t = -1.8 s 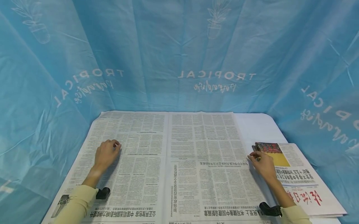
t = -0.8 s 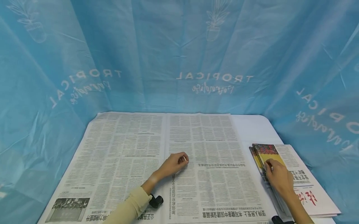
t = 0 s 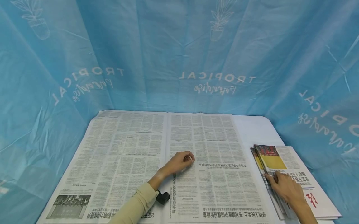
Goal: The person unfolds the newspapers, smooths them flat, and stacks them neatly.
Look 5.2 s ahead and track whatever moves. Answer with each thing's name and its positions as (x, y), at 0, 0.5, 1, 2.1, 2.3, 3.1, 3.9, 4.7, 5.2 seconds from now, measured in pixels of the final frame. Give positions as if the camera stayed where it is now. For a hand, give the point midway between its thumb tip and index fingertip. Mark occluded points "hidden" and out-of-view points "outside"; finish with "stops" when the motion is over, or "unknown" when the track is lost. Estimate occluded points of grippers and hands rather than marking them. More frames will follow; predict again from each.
newspaper with red masthead: (293, 178) (291, 178) (284, 181) (242, 176) (234, 177) (221, 179) (207, 180) (195, 176) (191, 164)
left hand: (195, 161) (196, 162) (200, 164) (202, 161) (202, 160) (197, 160) (184, 159) (173, 155) (170, 147)
right hand: (272, 180) (272, 181) (264, 184) (224, 181) (217, 184) (204, 187) (206, 186) (213, 182) (208, 171)

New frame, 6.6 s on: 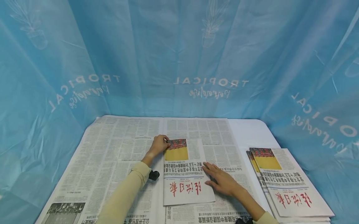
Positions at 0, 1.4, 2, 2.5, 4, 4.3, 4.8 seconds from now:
newspaper with red masthead: (187, 169) (186, 172) (181, 176) (177, 178) (176, 175) stops
left hand: (171, 142) (165, 140) (163, 148) (159, 155) (136, 149) stops

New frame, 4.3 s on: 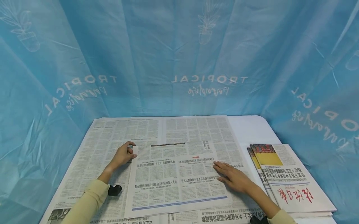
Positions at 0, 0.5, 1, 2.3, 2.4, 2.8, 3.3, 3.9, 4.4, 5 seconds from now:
newspaper with red masthead: (177, 175) (176, 175) (177, 175) (177, 174) (177, 174) (177, 174) (178, 174) (178, 170) (178, 162) (177, 162)
left hand: (136, 150) (137, 148) (139, 157) (140, 157) (139, 157) (139, 156) (138, 155) (139, 157) (137, 152) (138, 157)
right hand: (216, 172) (216, 173) (218, 160) (217, 162) (218, 162) (214, 161) (213, 161) (217, 155) (217, 150) (216, 158)

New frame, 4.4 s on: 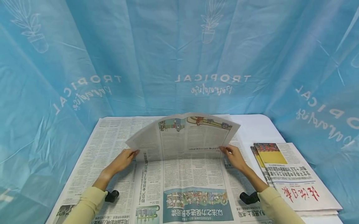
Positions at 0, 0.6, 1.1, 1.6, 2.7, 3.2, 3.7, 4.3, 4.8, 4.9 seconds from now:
left hand: (142, 150) (142, 156) (143, 155) (141, 156) (140, 156) (149, 152) (183, 152) (203, 150) (214, 145) (215, 145)
right hand: (220, 148) (220, 156) (221, 156) (218, 155) (221, 159) (223, 162) stops

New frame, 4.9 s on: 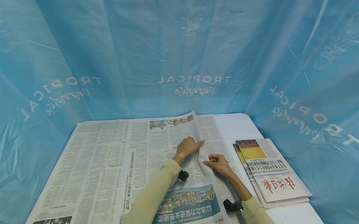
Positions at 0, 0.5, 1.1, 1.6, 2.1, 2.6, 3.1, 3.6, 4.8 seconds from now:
newspaper with red masthead: (167, 165) (168, 165) (174, 165) (175, 165) (171, 165) (168, 164) (164, 165) (163, 165) (155, 166)
left hand: (200, 145) (195, 144) (190, 143) (176, 139) (165, 139) (151, 142) (133, 150) (126, 161) (106, 165)
right hand: (206, 162) (207, 159) (208, 163) (207, 162) (207, 162) (206, 157) (205, 157) (206, 157) (214, 156)

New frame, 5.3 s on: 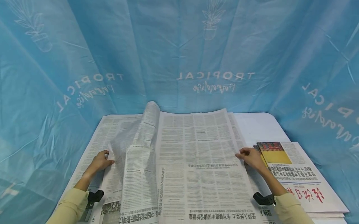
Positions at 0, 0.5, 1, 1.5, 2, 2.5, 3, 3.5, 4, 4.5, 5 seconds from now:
left hand: (111, 157) (101, 156) (94, 155) (87, 154) (84, 155) (85, 153) (87, 157) (86, 154) (103, 148) (140, 153) (161, 159)
right hand: (239, 155) (244, 156) (246, 155) (250, 154) (250, 155) (251, 154) (252, 154) (252, 154) (254, 157) (261, 160) (274, 173)

